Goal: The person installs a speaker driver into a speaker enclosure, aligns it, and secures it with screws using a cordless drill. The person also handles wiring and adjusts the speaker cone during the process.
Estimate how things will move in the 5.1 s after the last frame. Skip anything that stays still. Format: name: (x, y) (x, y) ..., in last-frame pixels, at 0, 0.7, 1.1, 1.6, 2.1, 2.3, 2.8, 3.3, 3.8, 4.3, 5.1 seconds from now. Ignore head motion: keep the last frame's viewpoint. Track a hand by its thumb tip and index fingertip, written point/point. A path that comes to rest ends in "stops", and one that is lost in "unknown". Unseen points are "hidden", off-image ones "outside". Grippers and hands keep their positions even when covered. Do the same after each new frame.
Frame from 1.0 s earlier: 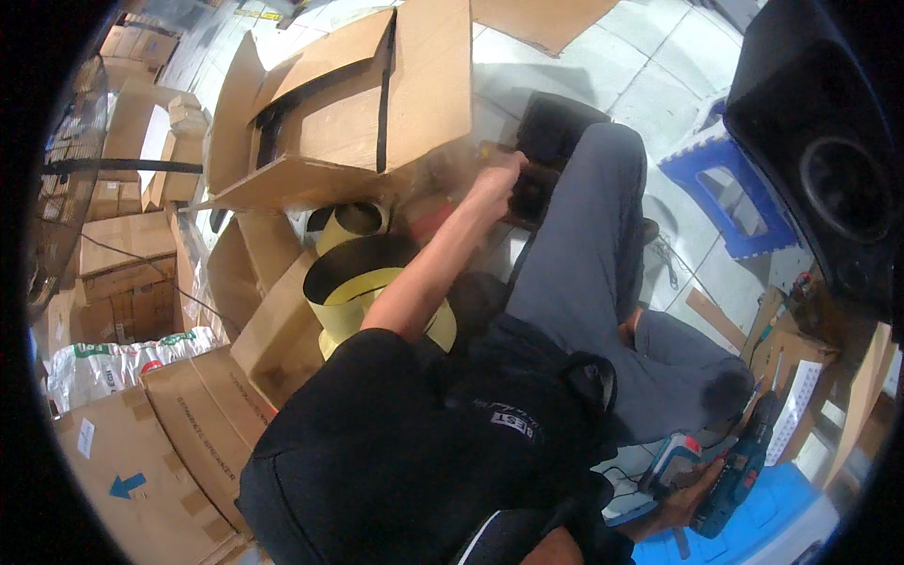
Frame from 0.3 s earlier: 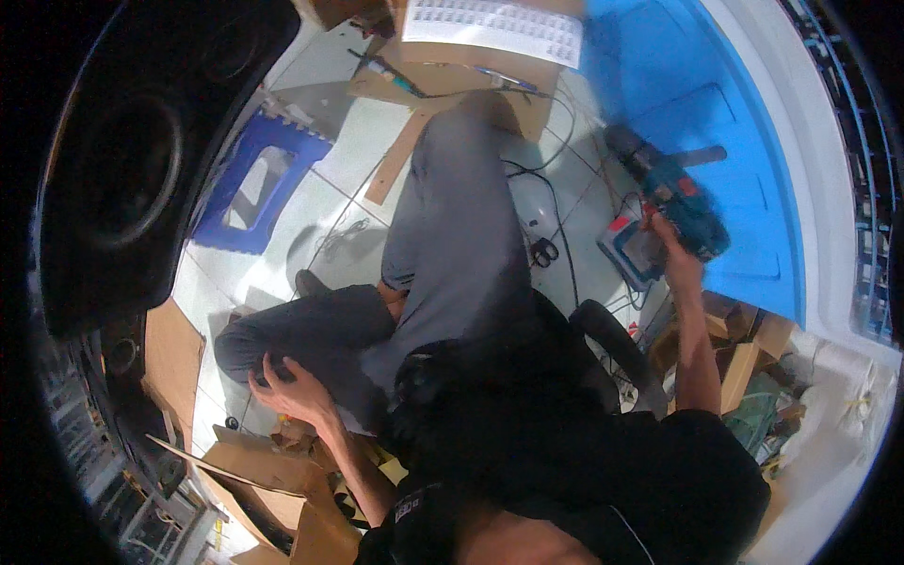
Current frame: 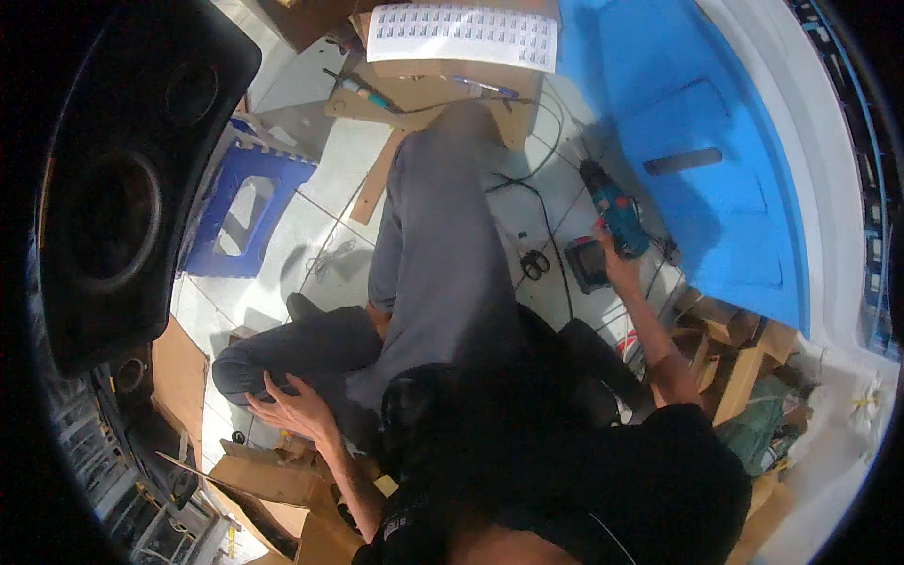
teal cordless drill: (613, 215) (625, 208) (626, 202) stops
black speaker enclosure: (127, 191) (127, 191) (127, 191) (125, 183) (141, 162) (141, 174) (128, 196) (123, 195) (125, 193) (125, 195) (112, 211)
left hand: (286, 378)/(262, 373) (273, 366)/(243, 363) (75, 364)/(65, 376) unknown
right hand: (597, 232)/(601, 223) (604, 225)/(608, 209) (604, 242)/(610, 228) (616, 211)/(621, 219) unknown

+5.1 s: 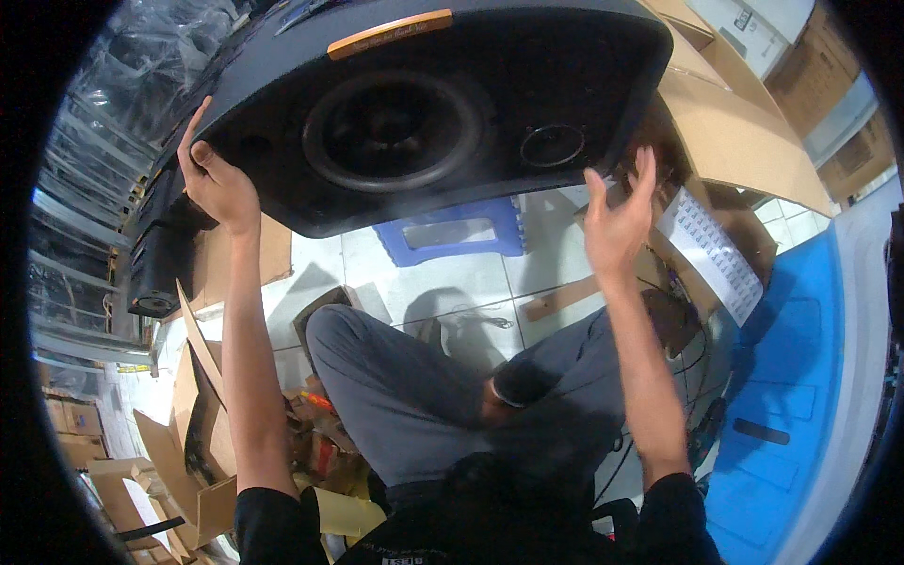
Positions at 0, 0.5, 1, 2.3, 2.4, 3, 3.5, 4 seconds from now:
black speaker enclosure: (421, 116) (416, 115) (411, 116) (405, 134) (397, 142) (413, 115) stops
left hand: (198, 140)/(204, 106) (197, 140)/(203, 105) (200, 138)/(208, 106) (203, 135)/(212, 109) (207, 150)/(209, 122) (460, 337)/(460, 333) (455, 303)/(449, 276) (387, 173)/(297, 137)
right hand: (596, 171)/(640, 142) (450, 291)/(440, 276) (496, 238)/(497, 213) (560, 317)/(567, 320) (552, 324)/(561, 324) (552, 328)/(563, 330) (541, 332)/(559, 335) (539, 330)/(554, 329)

